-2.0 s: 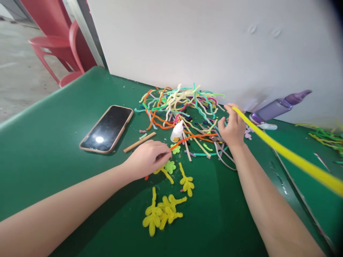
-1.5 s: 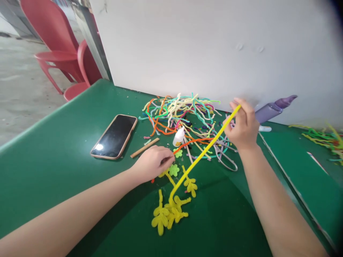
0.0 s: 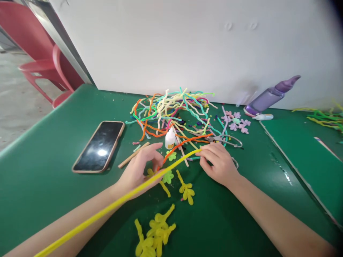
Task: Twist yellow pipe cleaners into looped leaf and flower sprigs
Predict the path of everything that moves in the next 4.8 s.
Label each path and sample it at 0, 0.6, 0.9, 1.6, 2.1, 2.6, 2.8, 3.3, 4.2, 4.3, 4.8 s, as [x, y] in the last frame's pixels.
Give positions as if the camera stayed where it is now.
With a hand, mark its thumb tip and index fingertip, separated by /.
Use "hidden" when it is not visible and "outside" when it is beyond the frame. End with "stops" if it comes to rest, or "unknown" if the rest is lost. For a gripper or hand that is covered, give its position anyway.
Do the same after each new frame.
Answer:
long yellow pipe cleaner: [137, 191] [125, 169] [144, 163] [127, 155] [136, 159] [157, 165] [168, 158] [170, 162] [171, 163] stops
left hand: [162, 169]/[162, 145] [150, 158]/[152, 141] [144, 157]/[150, 141] [111, 138]/[143, 144] [115, 136]/[146, 146] [145, 142]/[153, 151] [156, 149]/[157, 158] [160, 155]/[161, 159] [161, 155]/[159, 168] [161, 155]/[159, 168] [157, 154]/[159, 166]
right hand: [203, 156]/[198, 158] [202, 157]/[193, 156] [199, 160]/[191, 160] [194, 175]/[186, 172] [194, 164]/[188, 161] [195, 162]/[190, 158] [195, 161]/[190, 156] [195, 162]/[190, 155] [193, 163]/[191, 162] [193, 163]/[192, 163] [195, 164]/[195, 163]

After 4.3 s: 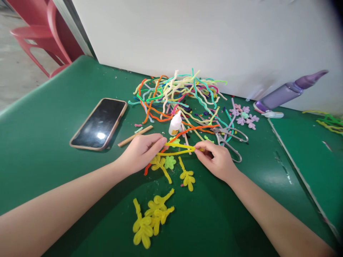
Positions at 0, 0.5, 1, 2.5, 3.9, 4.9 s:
left hand: [165, 139]/[162, 152] [161, 137]/[161, 150] [160, 134]/[165, 139] [155, 132]/[157, 132] [162, 137]/[160, 134] [163, 138]/[164, 139]
right hand: [197, 152]/[196, 151] [199, 152]/[199, 151] [199, 152]/[201, 153] [201, 159]/[201, 164] [199, 164]/[202, 168] [198, 162]/[201, 165]

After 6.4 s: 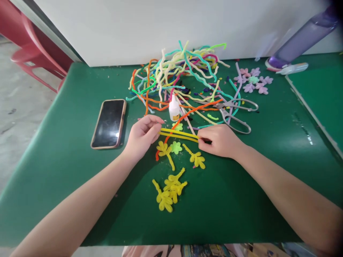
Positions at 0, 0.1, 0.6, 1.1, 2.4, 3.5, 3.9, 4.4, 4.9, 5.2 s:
long yellow pipe cleaner: [178, 133] [178, 133] [176, 132] [176, 128] stops
left hand: [161, 124]/[163, 124] [160, 123]/[163, 123] [156, 121]/[154, 119] [158, 121]/[158, 120] [157, 121]/[160, 122] stops

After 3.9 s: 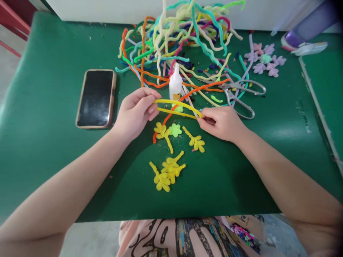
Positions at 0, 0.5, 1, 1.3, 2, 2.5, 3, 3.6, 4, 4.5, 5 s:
long yellow pipe cleaner: [177, 106] [177, 106] [178, 107] [178, 107] [178, 115] [184, 115] [186, 112] [180, 111] [183, 111] [184, 113] [183, 105]
left hand: [154, 98]/[159, 99] [154, 99]/[159, 99] [156, 97]/[159, 98] [156, 98]/[160, 99] [160, 108]/[160, 103] [160, 108]/[158, 105] [160, 102]/[158, 102] [160, 106]/[160, 106] [161, 110]/[163, 111] [162, 108]/[165, 108] [158, 100]/[159, 94]
right hand: [200, 120]/[210, 125] [201, 120]/[211, 125] [200, 120]/[211, 125] [200, 120]/[210, 125] [202, 118]/[197, 105] [196, 126]/[192, 119] [198, 122]/[197, 121] [201, 115]/[197, 117] [204, 114]/[197, 108] [202, 114]/[200, 113] [205, 110]/[199, 109]

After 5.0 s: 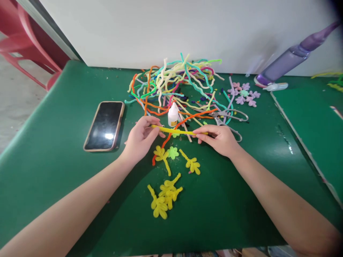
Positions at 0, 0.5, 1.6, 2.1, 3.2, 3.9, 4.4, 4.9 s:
long yellow pipe cleaner: [179, 132] [178, 132] [177, 134] [175, 135] [178, 139] stops
left hand: [159, 128]/[159, 123] [160, 129]/[162, 128] [161, 136]/[166, 133] [171, 142]/[170, 133] [170, 140]/[171, 139] [170, 140]/[167, 141] [171, 142]/[165, 143] [171, 142]/[164, 144]
right hand: [197, 136]/[193, 135] [199, 136]/[194, 135] [197, 135]/[194, 134] [197, 135]/[195, 134] [193, 142]/[193, 139] stops

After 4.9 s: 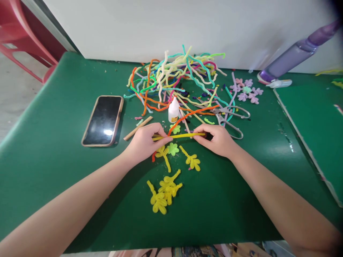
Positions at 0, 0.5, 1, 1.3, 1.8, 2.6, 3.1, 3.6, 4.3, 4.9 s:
left hand: [171, 138]/[163, 140] [171, 138]/[163, 139] [171, 135]/[164, 135] [166, 129]/[167, 130] [164, 128]/[165, 130] [166, 130]/[166, 131] [166, 130]/[166, 131] [166, 131]/[168, 128] [159, 133]/[168, 134] [160, 135]/[168, 131]
right hand: [196, 137]/[194, 138] [195, 139]/[195, 138] [196, 138]/[195, 138] [196, 135]/[194, 136] [197, 133]/[198, 133] [199, 132]/[198, 130] [196, 139]/[194, 134] [196, 135]/[196, 135] [197, 132]/[198, 133] [198, 133]/[198, 133]

